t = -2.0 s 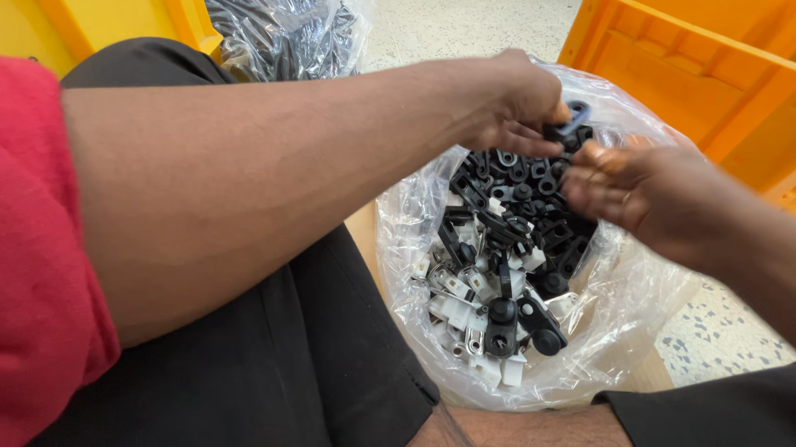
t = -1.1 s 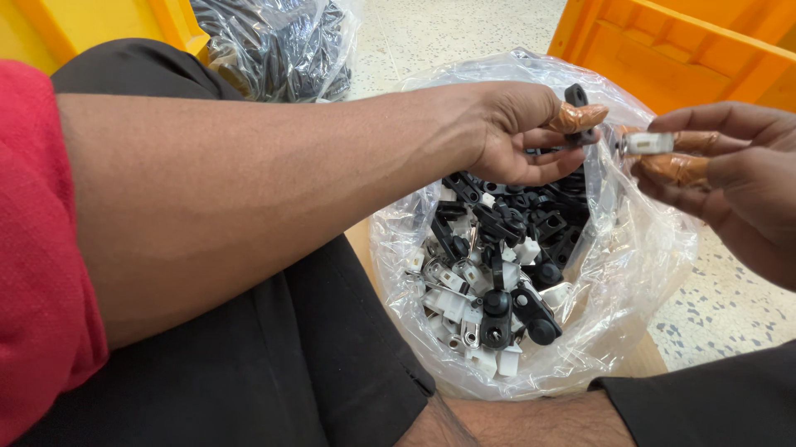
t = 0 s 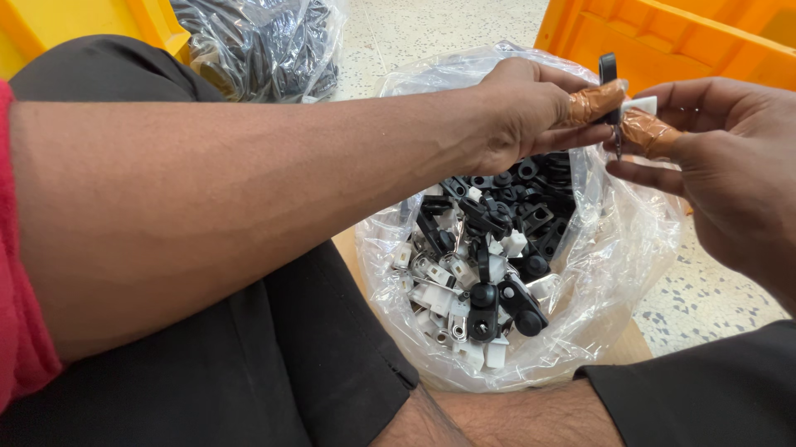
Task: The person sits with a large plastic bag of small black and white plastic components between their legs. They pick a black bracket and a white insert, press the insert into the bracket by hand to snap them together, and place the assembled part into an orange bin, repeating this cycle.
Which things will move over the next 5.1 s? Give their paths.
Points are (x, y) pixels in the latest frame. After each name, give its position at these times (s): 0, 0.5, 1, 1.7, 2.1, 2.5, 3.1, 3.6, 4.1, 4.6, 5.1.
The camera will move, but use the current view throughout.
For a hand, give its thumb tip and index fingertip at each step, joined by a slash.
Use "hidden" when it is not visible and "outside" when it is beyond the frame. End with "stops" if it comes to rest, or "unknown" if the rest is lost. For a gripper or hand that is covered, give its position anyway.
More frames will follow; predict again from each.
black plastic bracket: (609, 79) (634, 111) (607, 126) (620, 118) (612, 135) (641, 120) (625, 160) (595, 123) (609, 130) (646, 132) (642, 157)
white insert with metal tab: (638, 109) (622, 144) (633, 105) (632, 85) (621, 111) (667, 96) (646, 144) (620, 113) (609, 125) (628, 95) (635, 110)
left hand: (596, 111)/(596, 103) (617, 124)/(621, 96) (626, 94)/(614, 127) (615, 80)/(622, 97) (608, 93)/(628, 117) (637, 80)/(644, 103) (639, 112)/(631, 132) (617, 81)/(613, 130) (597, 121)/(609, 144) (632, 96)/(636, 125) (648, 116)/(650, 139)
right hand: (644, 122)/(639, 111) (652, 143)/(623, 137) (633, 116)/(639, 100) (654, 116)/(628, 103) (669, 82)/(640, 104) (686, 98)/(658, 81) (677, 119)/(642, 104) (659, 117)/(637, 125) (665, 93)/(631, 127) (676, 83)/(644, 115) (656, 117)/(638, 98)

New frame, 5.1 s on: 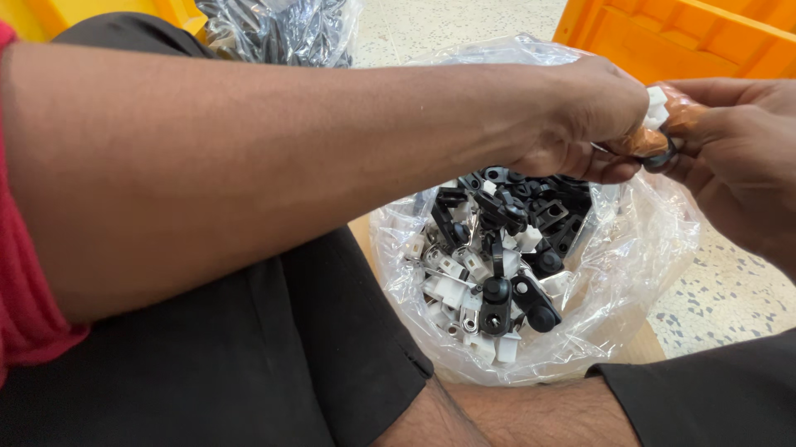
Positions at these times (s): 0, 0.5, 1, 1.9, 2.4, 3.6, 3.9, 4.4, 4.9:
black plastic bracket: (659, 156) (655, 107) (693, 60) hidden hidden hidden hidden hidden hidden
white insert with metal tab: (654, 108) (640, 68) (724, 41) hidden hidden hidden hidden hidden hidden
black plastic bracket: hidden hidden hidden hidden hidden (585, 132) (588, 127) (605, 100) (629, 56)
white insert with metal tab: hidden hidden hidden hidden (550, 223) (646, 112) (664, 105) (661, 76) (667, 78)
left hand: (668, 115)/(669, 138) (631, 101)/(648, 75) (607, 140)/(588, 117) (523, 166)/(522, 175) (544, 141)/(532, 155) (589, 117)/(586, 129) (592, 112)/(594, 126) (602, 85)/(603, 104) (641, 76)/(635, 78)
right hand: (676, 116)/(657, 97) (734, 73)/(672, 102) (707, 79)/(661, 100) (519, 271)/(533, 207) (548, 234)/(542, 196) (689, 147)/(664, 107) (699, 126)/(690, 90) (655, 91)/(671, 75) (658, 91)/(661, 80)

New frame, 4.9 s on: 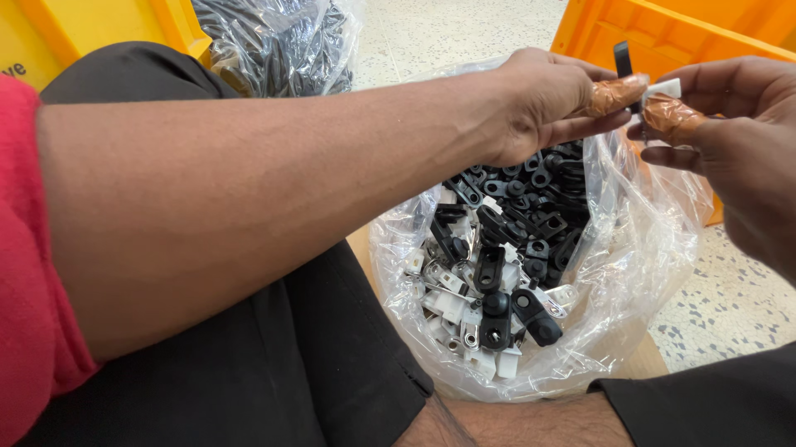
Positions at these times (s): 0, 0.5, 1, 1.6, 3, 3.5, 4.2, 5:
black plastic bracket: (624, 70) (661, 99) (630, 126) (636, 115) (639, 156) (639, 126) (643, 133) (651, 132)
white insert with metal tab: (662, 91) (644, 142) (664, 93) (646, 84) (660, 138) (648, 112) (640, 102) (630, 90)
left hand: (637, 89)/(631, 91) (654, 119)/(652, 80) (656, 88)/(634, 120) (632, 68)/(627, 92) (655, 116)/(655, 135) (655, 98)/(639, 128) (635, 103)/(637, 126) (644, 103)/(649, 125)
right hand: (653, 103)/(656, 92) (688, 140)/(635, 128) (677, 113)/(664, 87) (677, 115)/(645, 108) (691, 88)/(666, 91) (673, 125)/(651, 129) (666, 102)/(644, 113) (710, 83)/(658, 107)

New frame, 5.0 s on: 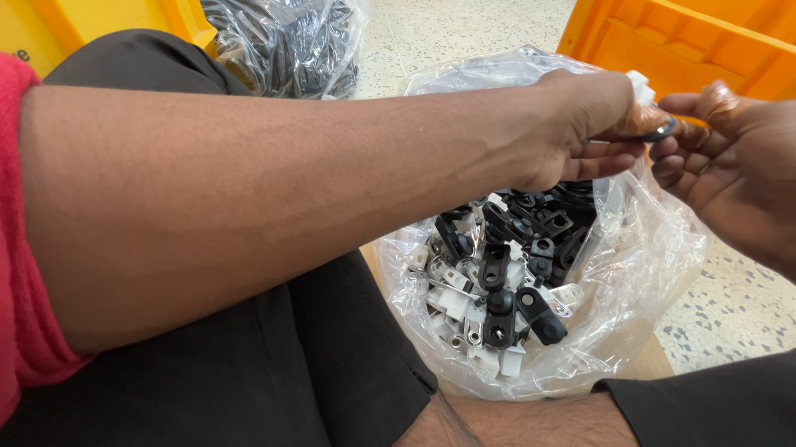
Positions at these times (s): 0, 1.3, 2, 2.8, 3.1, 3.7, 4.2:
black plastic bracket: hidden hidden hidden hidden (570, 134) (614, 94) (626, 89)
white insert with metal tab: hidden hidden hidden hidden (613, 184) (663, 105) (660, 107)
left hand: (653, 102)/(657, 124) (496, 185)/(502, 187) (530, 220)/(529, 210) (539, 270)/(537, 230) (585, 124)/(571, 138) (623, 117)/(632, 115) (629, 112)/(631, 109)
right hand: (721, 82)/(667, 106) (582, 224)/(583, 220) (559, 277)/(565, 272) (560, 267)/(554, 259) (627, 164)/(608, 151) (677, 139)/(675, 95) (680, 135)/(662, 105)

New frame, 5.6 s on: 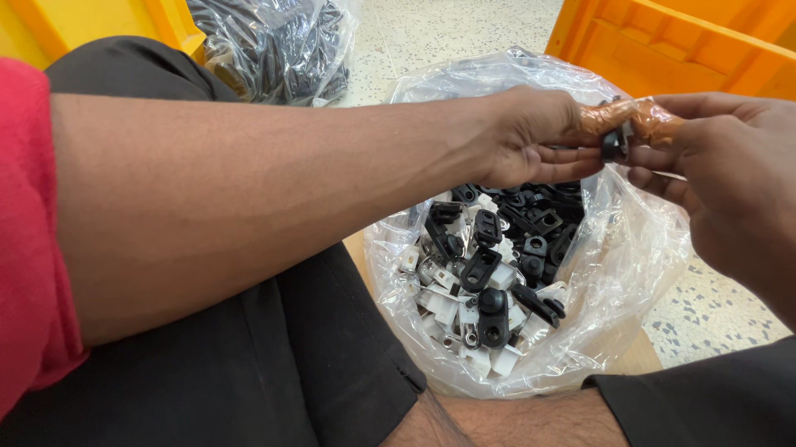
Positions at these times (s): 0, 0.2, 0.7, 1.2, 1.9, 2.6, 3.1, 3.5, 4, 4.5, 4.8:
black plastic bracket: (612, 144) (608, 129) (617, 145) (652, 132) (627, 174) (616, 129) (643, 117) (643, 147) (647, 149) (647, 108) (635, 110)
white insert with metal tab: (631, 122) (624, 90) (621, 123) (667, 108) (648, 157) (633, 119) (623, 93) (632, 114) (642, 101) (622, 76) (606, 75)
left hand: (608, 116)/(612, 135) (608, 96)/(615, 105) (609, 103)/(622, 131) (660, 88)/(666, 113) (650, 129)/(646, 147) (617, 120)/(618, 138) (624, 99)/(633, 124) (643, 115)/(641, 143) (634, 123)/(639, 115) (630, 104)/(643, 82) (629, 96)/(630, 95)
right hand: (662, 136)/(646, 112) (646, 110)/(620, 116) (683, 100)/(657, 114) (704, 81)/(665, 94) (672, 92)/(644, 103) (653, 110)/(630, 125) (681, 105)/(660, 110) (657, 103)/(638, 108) (664, 112)/(639, 107) (697, 70)/(654, 100) (686, 94)/(644, 109)

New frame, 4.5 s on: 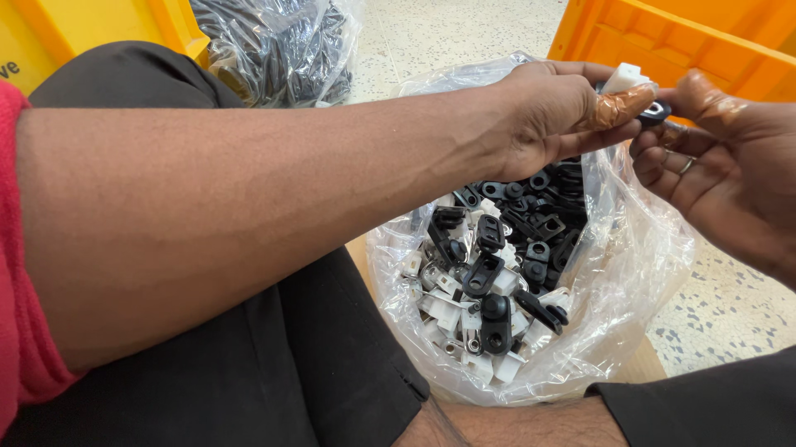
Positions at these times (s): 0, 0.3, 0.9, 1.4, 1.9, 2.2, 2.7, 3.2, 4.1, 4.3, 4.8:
white insert with metal tab: (626, 81) (609, 80) hidden hidden hidden hidden hidden hidden hidden hidden hidden
black plastic bracket: hidden hidden hidden hidden (583, 192) (596, 164) (584, 115) (600, 125) (664, 135) (644, 132) (637, 153)
white insert with metal tab: hidden hidden hidden hidden (578, 154) (616, 122) (630, 113) (632, 123) (647, 170) (672, 126) (671, 118)
left hand: (633, 109)/(646, 87) (632, 101)/(633, 100) (555, 114)/(551, 117) (506, 140)/(512, 146) (550, 111)/(531, 122) (614, 145)/(595, 154) (571, 117)/(585, 105) (593, 115)/(607, 95) (653, 149)/(656, 113) (640, 94)/(607, 145) (637, 129)/(638, 128)
right hand: (701, 76)/(657, 105) (690, 100)/(647, 114) (718, 91)/(671, 107) (501, 237)/(489, 189) (589, 155)/(581, 148) (643, 140)/(633, 117) (657, 123)/(637, 96) (639, 135)/(640, 109) (682, 169)/(637, 157) (692, 166)/(660, 131) (696, 148)/(687, 112)

